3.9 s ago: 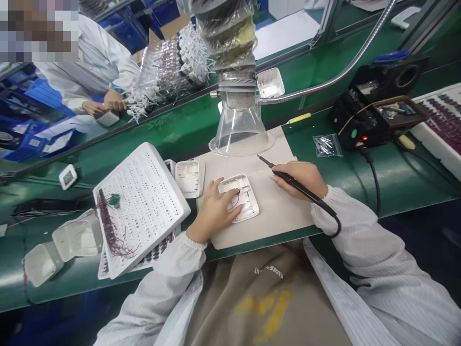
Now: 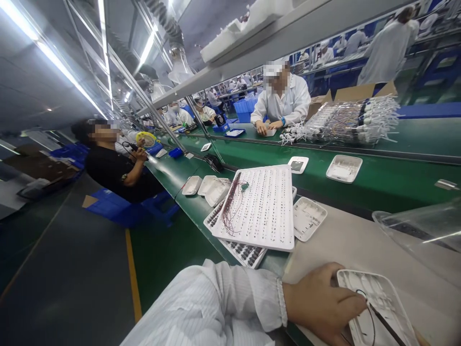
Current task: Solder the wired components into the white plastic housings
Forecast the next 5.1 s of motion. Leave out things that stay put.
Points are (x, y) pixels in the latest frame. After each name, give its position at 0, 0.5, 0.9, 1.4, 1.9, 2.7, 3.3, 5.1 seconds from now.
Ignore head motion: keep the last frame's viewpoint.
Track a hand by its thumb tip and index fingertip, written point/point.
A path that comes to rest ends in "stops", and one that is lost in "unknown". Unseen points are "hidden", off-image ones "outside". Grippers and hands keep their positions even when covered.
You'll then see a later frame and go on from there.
white plastic housing: (376, 308) (377, 310) (383, 324) (370, 319) (370, 318) (369, 318) (369, 319) (332, 163)
small component with red and black wires: (362, 296) (364, 300) (369, 308) (365, 299) (362, 294) (362, 293) (362, 293) hidden
left hand: outside/(357, 313) outside/(363, 309) outside/(368, 294) (369, 342)/(375, 285) (369, 333)/(376, 274) (367, 324)/(375, 273) (363, 323)/(374, 274) (335, 159)/(332, 152)

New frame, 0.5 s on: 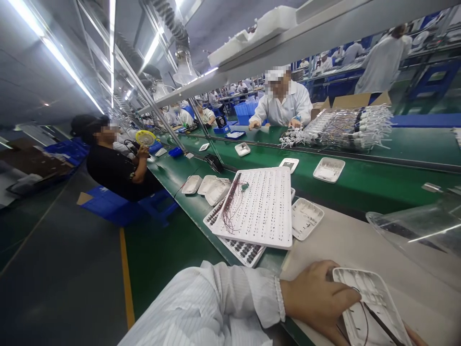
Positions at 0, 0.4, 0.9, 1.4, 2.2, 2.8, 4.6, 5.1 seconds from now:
white plastic housing: (369, 306) (374, 318) (358, 315) (360, 317) (358, 319) (358, 319) (329, 166) (294, 149)
white plastic housing: (329, 170) (329, 170) (329, 170) (329, 170) (329, 170) (329, 170) (329, 170) (266, 160)
left hand: outside/(355, 303) outside/(360, 288) (361, 332)/(366, 280) (361, 325)/(368, 269) (359, 317)/(366, 268) (355, 316)/(366, 269) (331, 162)/(329, 155) (280, 160)/(272, 138)

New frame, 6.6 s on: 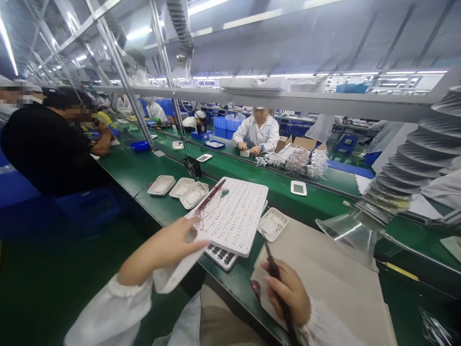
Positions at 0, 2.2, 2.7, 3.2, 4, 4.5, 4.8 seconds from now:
black soldering iron: (275, 276) hidden hidden (334, 282) (347, 300) (355, 306) (355, 304)
white plastic housing: (179, 266) (306, 279) stops
small component with red and black wires: hidden hidden (226, 189) (226, 188) (229, 178) (269, 226) (303, 268)
left hand: (208, 241)/(202, 222) (226, 191)/(229, 186) (228, 193)/(229, 191) (227, 193)/(229, 191) (233, 179)/(230, 182) unknown

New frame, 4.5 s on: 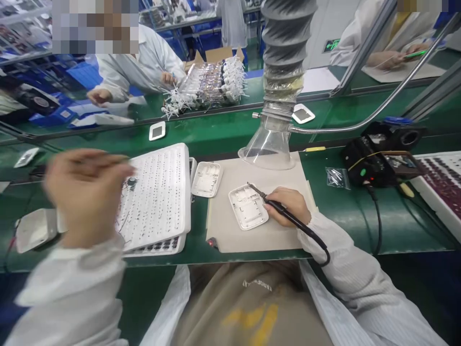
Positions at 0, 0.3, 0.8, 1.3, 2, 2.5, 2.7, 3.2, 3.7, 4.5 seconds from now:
black soldering iron: (279, 209) (279, 207) (283, 203) (286, 200) (281, 214) (280, 220) (279, 221) stops
white plastic housing: (249, 207) (249, 207) (253, 207) (258, 208) (253, 206) stops
small component with red and black wires: (196, 187) (245, 200) (247, 202) stops
right hand: (265, 208)/(264, 202) (266, 205)/(265, 201) (270, 201)/(268, 196) (274, 199)/(272, 196) (272, 215)/(269, 213) (269, 216)/(271, 222) (268, 215)/(273, 222) stops

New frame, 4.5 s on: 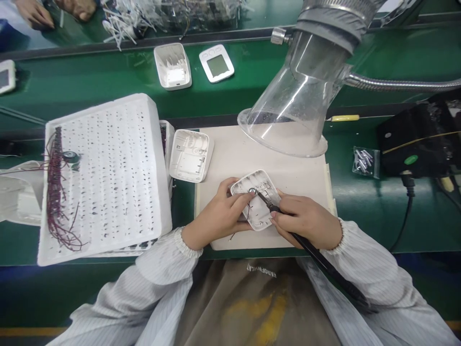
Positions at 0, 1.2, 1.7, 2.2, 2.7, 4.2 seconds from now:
black soldering iron: (292, 230) (307, 218) (331, 220) (307, 219) (298, 219) (287, 211)
white plastic housing: (256, 199) (260, 202) (264, 198) (267, 199) (264, 197) (263, 201)
left hand: (257, 225)/(257, 195) (257, 235)/(251, 183) (266, 226)/(260, 188) (263, 226)/(261, 174) (264, 225)/(261, 172) (267, 219)/(260, 176)
right hand: (277, 218)/(285, 229) (290, 216)/(290, 218) (312, 220)/(313, 223) (287, 216)/(291, 225) (278, 214)/(285, 222) (278, 213)/(285, 220)

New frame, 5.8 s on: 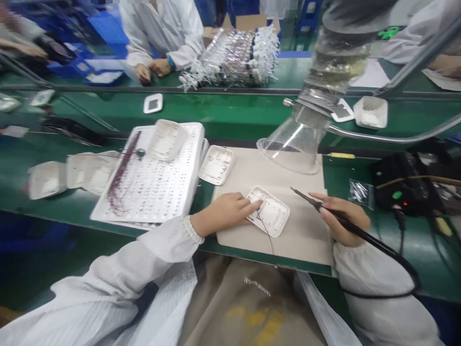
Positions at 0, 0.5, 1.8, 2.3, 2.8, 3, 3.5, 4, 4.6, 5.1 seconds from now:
black soldering iron: (335, 215) (326, 209) (319, 201) (319, 205) (319, 209) (318, 212) (318, 222) (316, 224) (319, 220) (320, 221)
white plastic housing: (268, 211) (223, 101) (161, 74) stops
white plastic housing: (168, 140) hidden (252, 206) (248, 202) (248, 202) (248, 202) (248, 202) (244, 204) (249, 202) (248, 203)
small component with red and black wires: hidden hidden hidden (138, 147) (108, 123) (163, 183) (244, 194) (239, 191) (249, 194) (252, 196)
left hand: (255, 224)/(263, 205) (216, 100)/(208, 82) (260, 204)/(249, 177) (137, 152)/(146, 139) (112, 129)/(111, 118) (161, 179)/(166, 173) (240, 198)/(245, 199) (238, 193)/(242, 185) (238, 194)/(245, 191) (241, 199)/(245, 202)
right hand: (320, 213)/(321, 209) (317, 209)/(320, 205) (313, 204)/(315, 195) unknown

